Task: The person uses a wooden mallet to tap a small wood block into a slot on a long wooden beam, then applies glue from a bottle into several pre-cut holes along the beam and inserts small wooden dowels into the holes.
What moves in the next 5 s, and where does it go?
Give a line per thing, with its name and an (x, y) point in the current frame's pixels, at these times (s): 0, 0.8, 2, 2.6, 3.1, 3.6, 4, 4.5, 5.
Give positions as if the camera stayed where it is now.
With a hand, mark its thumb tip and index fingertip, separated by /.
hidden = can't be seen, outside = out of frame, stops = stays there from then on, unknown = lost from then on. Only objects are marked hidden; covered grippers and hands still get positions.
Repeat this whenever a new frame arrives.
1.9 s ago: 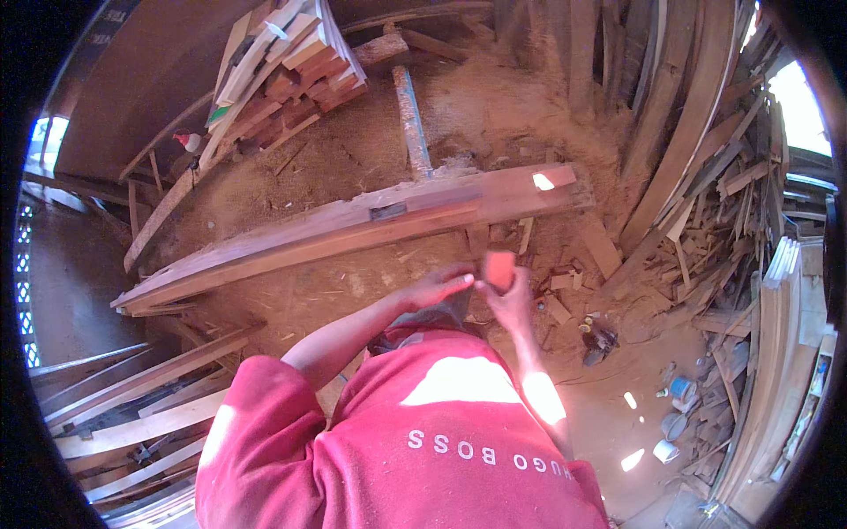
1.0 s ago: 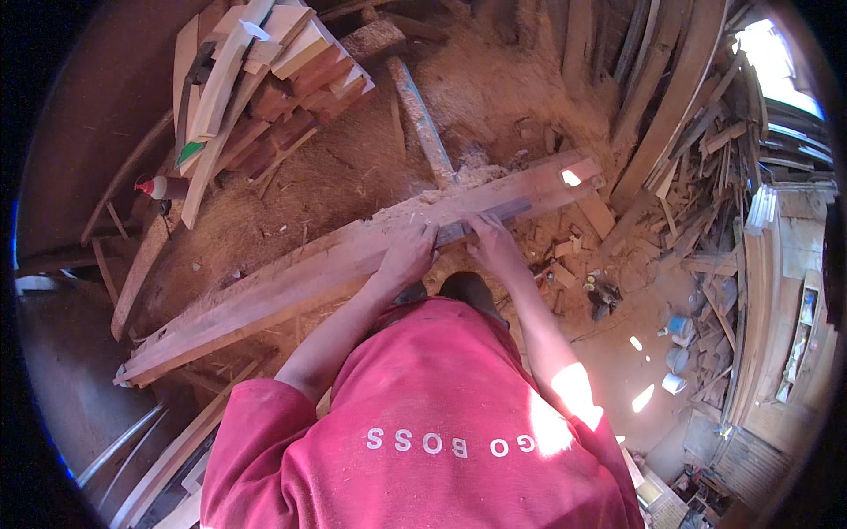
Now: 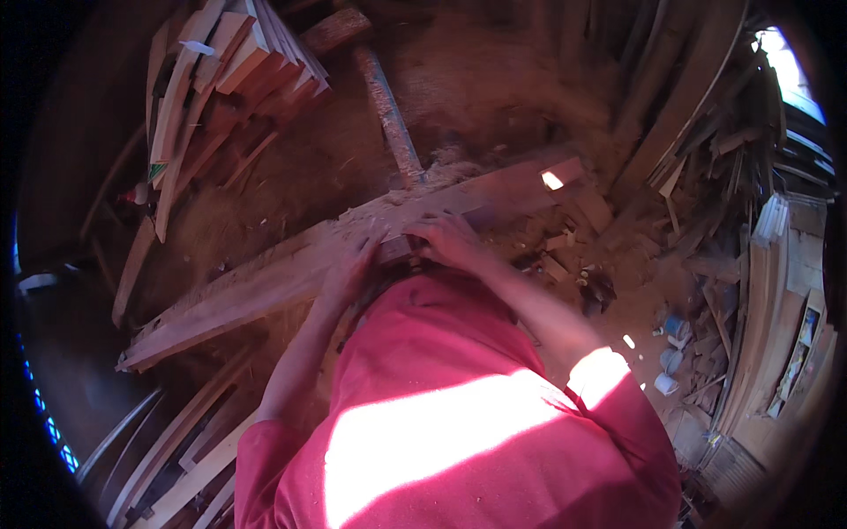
small wood block: (394, 247) hidden (392, 252) (384, 258) (373, 257) (393, 257) (339, 265) (325, 259) (341, 258)
dark wooden mallet: (163, 81) (163, 81) (163, 81) (163, 81) (163, 81) (163, 81) (163, 81) (163, 81) (174, 68)
left hand: (377, 263)/(382, 234) (375, 262)/(374, 236) (393, 262)/(391, 235) (379, 279)/(354, 234) (282, 282)/(273, 262) (270, 282)/(272, 270) (208, 239)/(204, 235) (150, 164)/(147, 163) (192, 70)/(179, 64)
right hand: (419, 254)/(407, 233) (347, 241)/(331, 218) (420, 253)/(410, 228) (414, 267)/(402, 226) (423, 259)/(407, 235) (434, 258)/(421, 236) (369, 259)/(370, 229) (355, 259)/(359, 239) (336, 266)/(339, 250)

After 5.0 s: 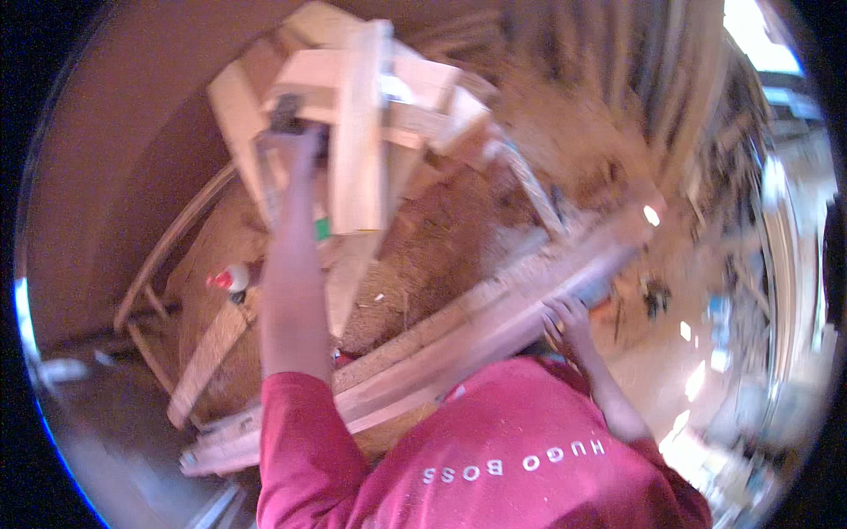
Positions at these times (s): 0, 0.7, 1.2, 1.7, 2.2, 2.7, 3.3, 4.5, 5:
small wood block: (564, 306) (600, 294) (579, 292) (561, 290) (565, 292) (561, 290) (556, 295) (566, 289) (570, 283)
dark wooden mallet: (290, 119) (161, 164) (627, 310) (612, 296) (601, 286) (609, 284) (599, 298) (639, 289) (611, 316)
left hand: (310, 126)/(280, 118) (207, 176)/(175, 172) (569, 343)/(571, 303) (560, 300)/(553, 279) (567, 302)/(562, 283) (561, 303)/(551, 287) (561, 302)/(554, 279) (567, 309)/(552, 277) (561, 293)/(556, 275)
right hand: (542, 317)/(544, 302) (529, 341)/(526, 320) (593, 314)/(579, 306) (603, 311)/(610, 295) (598, 300)/(602, 290) (606, 295)/(610, 285) (598, 313)/(601, 293) (618, 305)/(618, 303) (589, 315)/(582, 320)

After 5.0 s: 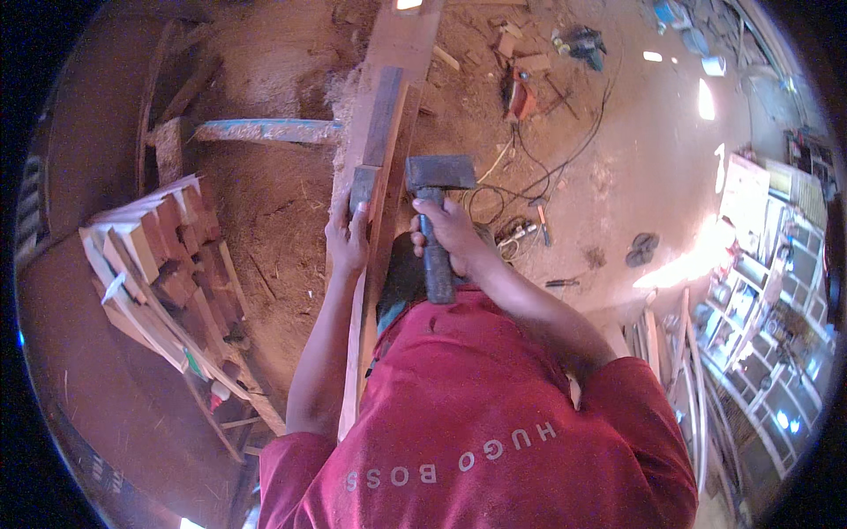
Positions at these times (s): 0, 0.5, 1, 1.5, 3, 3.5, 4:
small wood block: (363, 189) (361, 190) (366, 191) (373, 189) (377, 209) (376, 201) (367, 201)
dark wooden mallet: (438, 185) (413, 195) (448, 146) (298, 149) (393, 191) (381, 182) (382, 180)
left hand: (365, 206)/(355, 187) (360, 205)/(361, 198) (365, 206)/(362, 195) (382, 226)/(360, 208) (390, 218)/(366, 201) (388, 219)/(363, 201) (381, 212)/(351, 201)
right hand: (415, 202)/(419, 208) (392, 211)/(396, 215) (425, 191)/(439, 183) (348, 141)/(319, 128) (434, 217)/(421, 197) (429, 200)/(416, 170) (425, 199)/(413, 172)

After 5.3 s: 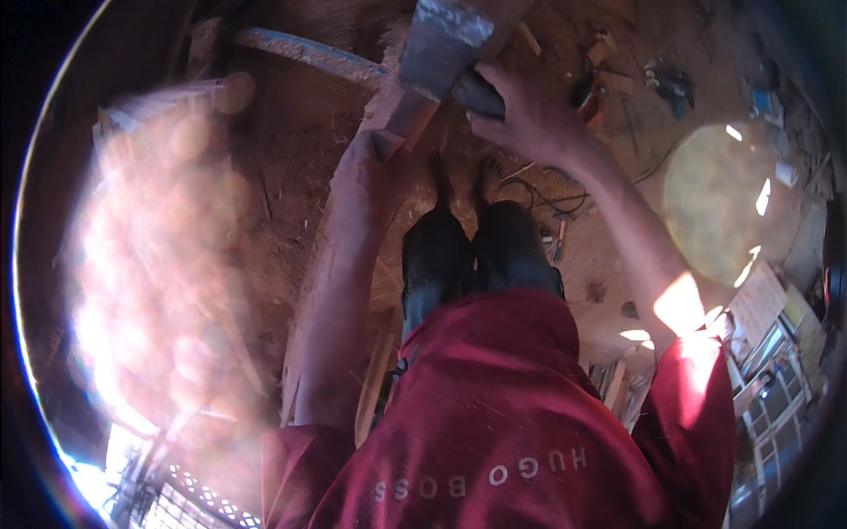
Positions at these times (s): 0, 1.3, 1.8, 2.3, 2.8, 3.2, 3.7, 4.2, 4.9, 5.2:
small wood block: (388, 140) (393, 150) (389, 148) (389, 146) (393, 143) (394, 137) (382, 150) (388, 150) (399, 159) (401, 163)
dark wooden mallet: (449, 56) (337, 71) (500, 47) (522, 118) (522, 40) (497, 30) (500, 28) (501, 27) (496, 17) (485, 11)
left hand: (403, 149)/(380, 140) (401, 165)/(367, 142) (409, 148)/(384, 130) (405, 147)/(384, 131) (407, 148)/(385, 134) (412, 148)/(381, 126) (388, 183)/(356, 164) (386, 181)/(358, 161) (402, 192)/(375, 171) (401, 199)/(372, 167)
right hand: (474, 122)/(473, 77) (398, 63)/(381, 49) (518, 88)/(525, 66) (517, 171)/(526, 156) (507, 78)/(523, 72) (481, 51)/(510, 33) (492, 68)/(512, 37) (490, 69)/(506, 39) (521, 52)/(522, 29) (521, 23)/outside

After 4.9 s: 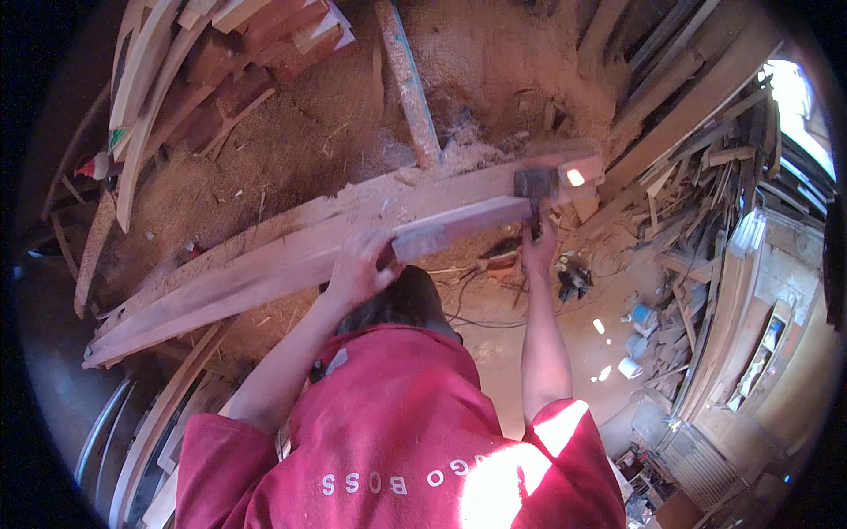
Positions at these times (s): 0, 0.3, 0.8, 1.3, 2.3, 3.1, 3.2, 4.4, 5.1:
left hand: (399, 265)/(393, 235) (398, 271)/(396, 232) (377, 265)/(381, 237) (380, 267)/(377, 231) (393, 248)/(379, 214) (394, 250)/(378, 210) (394, 250)/(378, 210) (381, 265)/(373, 232) (387, 270)/(374, 232)
right hand: (525, 221)/(538, 208) (546, 209)/(556, 193) (545, 147)/(548, 142) (539, 132)/(539, 131) (460, 253)/(446, 222) (462, 251)/(446, 223) (463, 253)/(446, 225) (548, 151)/(547, 147) (539, 146)/(540, 137)

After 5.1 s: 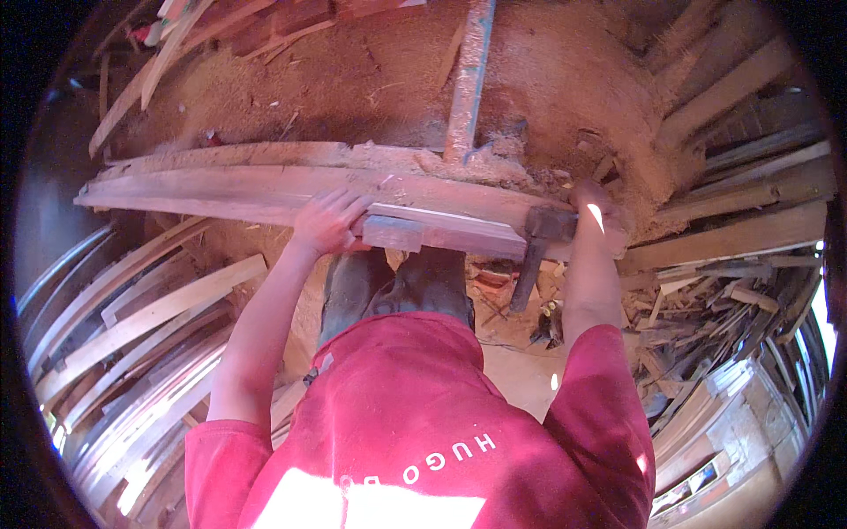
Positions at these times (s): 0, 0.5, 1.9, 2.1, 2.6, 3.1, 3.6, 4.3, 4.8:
left hand: (363, 240)/(366, 200) (372, 243)/(382, 197) (267, 233)/(250, 184) unknown
right hand: (576, 193)/(582, 185) (479, 202)/(491, 196) (374, 251)/(389, 211) (369, 256)/(392, 215) (364, 266)/(385, 226) (370, 253)/(386, 210) (414, 280)/(423, 278) (362, 301)/(378, 301) (360, 278)/(388, 264)

